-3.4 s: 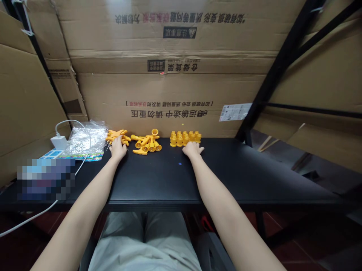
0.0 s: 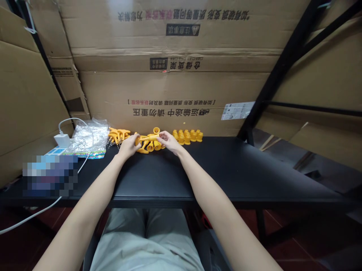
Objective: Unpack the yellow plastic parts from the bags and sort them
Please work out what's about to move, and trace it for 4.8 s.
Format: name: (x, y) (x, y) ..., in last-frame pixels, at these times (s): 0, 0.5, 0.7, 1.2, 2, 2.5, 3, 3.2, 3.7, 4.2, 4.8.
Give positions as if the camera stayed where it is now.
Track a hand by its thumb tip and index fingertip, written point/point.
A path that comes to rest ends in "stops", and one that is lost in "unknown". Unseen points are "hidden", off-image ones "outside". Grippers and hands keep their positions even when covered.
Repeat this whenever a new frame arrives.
yellow T-handle corkscrew: (139, 139) (139, 141) (141, 143) (139, 142) (121, 135) (121, 133) (121, 133) (121, 133) hidden hidden hidden
yellow flared plastic sleeve: (155, 136) (154, 139) (154, 143) (155, 141) (157, 142) (189, 129) (196, 140) (196, 140) (195, 139) stops
left hand: (139, 144)/(140, 138) (140, 145)/(141, 138) (141, 147)/(143, 140) (140, 145)/(140, 139) (127, 143)/(125, 134) (126, 143)/(125, 135) (127, 142)/(124, 135) (127, 143)/(125, 135) (125, 143)/(125, 136) (129, 144)/(128, 136) (133, 144)/(136, 139)
right hand: (155, 138)/(157, 136) (154, 143)/(152, 139) (155, 145)/(153, 142) (156, 144)/(154, 141) (154, 145)/(152, 141) (181, 128)/(183, 123) (194, 142)/(197, 139) (195, 144)/(196, 141) (193, 145)/(191, 144) (191, 139)/(188, 137) (161, 137)/(158, 137)

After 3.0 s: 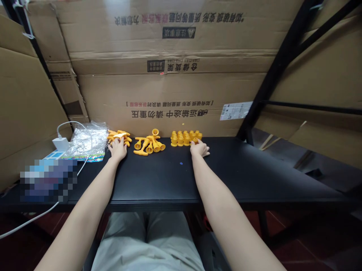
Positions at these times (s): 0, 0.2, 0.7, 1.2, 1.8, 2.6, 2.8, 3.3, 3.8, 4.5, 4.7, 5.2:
yellow T-handle corkscrew: hidden hidden hidden hidden hidden (146, 132) (145, 127) (135, 139) (139, 143) (140, 145) (139, 145) (133, 143)
yellow flared plastic sleeve: hidden hidden hidden hidden (139, 145) (142, 142) (149, 140) (150, 143) (153, 142) (154, 143) (153, 143) (178, 134)
left hand: (126, 144)/(123, 138) (127, 145)/(124, 137) (124, 146)/(124, 138) (128, 146)/(127, 138) (132, 146)/(135, 141) (139, 142)/(140, 141) (147, 145)/(148, 144) (137, 143)/(139, 135) (141, 145)/(141, 137) (144, 146)/(142, 141) (143, 146)/(141, 141) (135, 144)/(135, 140)
right hand: (193, 143)/(196, 140) (194, 145)/(196, 142) (192, 146)/(190, 145) (190, 140)/(187, 138) (160, 139)/(157, 138) (151, 139)/(149, 144) (149, 137)/(147, 143) (148, 144)/(147, 142) (157, 144)/(152, 141) (158, 144)/(154, 140) (154, 145)/(152, 141) (176, 135)/(177, 133)

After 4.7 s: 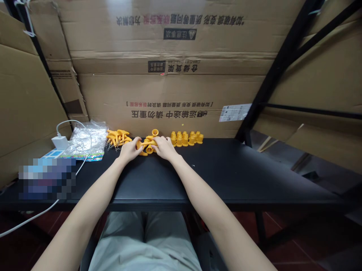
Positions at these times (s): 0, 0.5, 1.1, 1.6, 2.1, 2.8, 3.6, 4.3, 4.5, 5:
yellow T-handle corkscrew: (139, 145) (133, 143) (123, 139) (122, 135) (122, 134) (122, 134) hidden hidden hidden hidden
yellow flared plastic sleeve: (153, 143) (178, 135) (199, 141) stops
yellow T-handle corkscrew: (141, 153) (141, 153) (141, 153) (141, 153) (141, 153) (141, 153) (140, 153) (138, 145) (141, 146) (140, 143)
left hand: (142, 146)/(141, 141) (135, 144)/(134, 140) (126, 142)/(126, 138) (122, 144)/(125, 134) (128, 144)/(128, 139) (128, 146)/(133, 145) (139, 149)/(136, 152) (139, 147)/(140, 146) (144, 147)/(145, 146) (142, 145)/(143, 138)
right hand: (154, 145)/(152, 141) (175, 136)/(177, 133) (197, 145)/(199, 141) (193, 147)/(192, 145) (192, 147)/(195, 144) (177, 136)/(174, 133) (145, 155)/(138, 154) (149, 149)/(141, 142) (151, 146)/(146, 143) (152, 144)/(149, 139)

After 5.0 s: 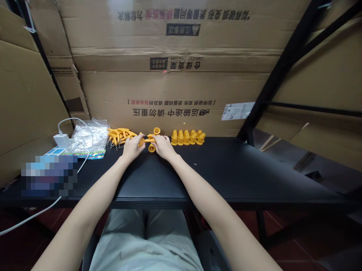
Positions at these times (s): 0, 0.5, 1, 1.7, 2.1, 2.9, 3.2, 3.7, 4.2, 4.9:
yellow T-handle corkscrew: (142, 142) (143, 143) (143, 144) (137, 141) (121, 136) (122, 136) (122, 136) hidden hidden hidden
yellow flared plastic sleeve: (153, 141) (154, 143) (155, 142) (160, 141) (158, 143) (161, 140) (182, 134) (187, 141) (178, 142) (177, 142)
left hand: (144, 143)/(145, 136) (145, 146)/(145, 138) (145, 146)/(144, 139) (138, 143)/(139, 139) (124, 140)/(125, 135) (127, 143)/(126, 135) (130, 146)/(127, 138) (131, 142)/(131, 137) (134, 142)/(136, 140) (149, 150)/(152, 148)
right hand: (153, 142)/(150, 137) (155, 144)/(153, 141) (157, 144)/(154, 140) (160, 145)/(158, 140) (157, 146)/(155, 141) (160, 142)/(160, 139) (179, 134)/(182, 135) (184, 144)/(187, 144) (173, 146)/(179, 144) (159, 146)/(153, 143)

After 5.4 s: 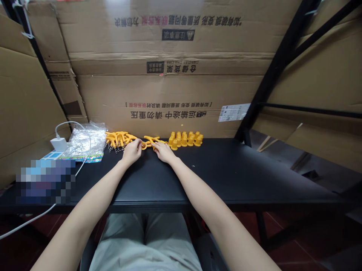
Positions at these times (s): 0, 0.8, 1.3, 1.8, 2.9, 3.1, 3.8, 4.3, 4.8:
yellow T-handle corkscrew: (141, 144) (138, 139) (135, 143) (136, 145) (133, 144) (127, 141) (119, 140) stops
yellow flared plastic sleeve: (154, 147) (152, 142) (152, 144) (152, 145) (162, 136) (170, 133) (191, 140) stops
left hand: (141, 144)/(143, 144) (147, 147)/(151, 141) (136, 146)/(138, 138) (138, 148)/(140, 140) (134, 147)/(134, 143) (129, 145)/(130, 141) (123, 143)/(124, 139) (126, 144)/(125, 138) (130, 146)/(130, 142)
right hand: (155, 150)/(150, 144) (151, 137)/(153, 141) (148, 145)/(151, 143) (154, 147)/(150, 144) (161, 138)/(159, 135) (168, 133)/(167, 129) (190, 140)/(193, 140) (188, 145)/(192, 143) (177, 143)/(183, 142)

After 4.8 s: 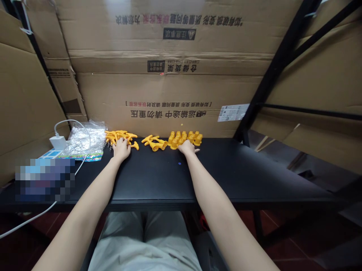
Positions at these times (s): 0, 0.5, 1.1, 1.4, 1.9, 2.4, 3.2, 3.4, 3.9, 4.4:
yellow T-handle corkscrew: (147, 139) (147, 139) (145, 140) (141, 141) (138, 143) (140, 143) (140, 145) (140, 145) (140, 146) (138, 144)
left hand: (130, 145)/(129, 141) (133, 148)/(130, 138) (129, 146)/(131, 140) (136, 146)/(139, 138) (138, 144)/(142, 139) (142, 146)/(144, 141) (143, 147)/(144, 143) (143, 147)/(144, 143) (144, 148)/(145, 143) (139, 147)/(141, 142)
right hand: (177, 143)/(183, 141) (166, 137)/(166, 134) (154, 150)/(151, 149) (154, 145)/(153, 145) (148, 150)/(148, 147) (153, 145)/(152, 143) (154, 145)/(152, 143) (153, 147)/(152, 143) (157, 143)/(152, 142) (153, 147)/(149, 144)

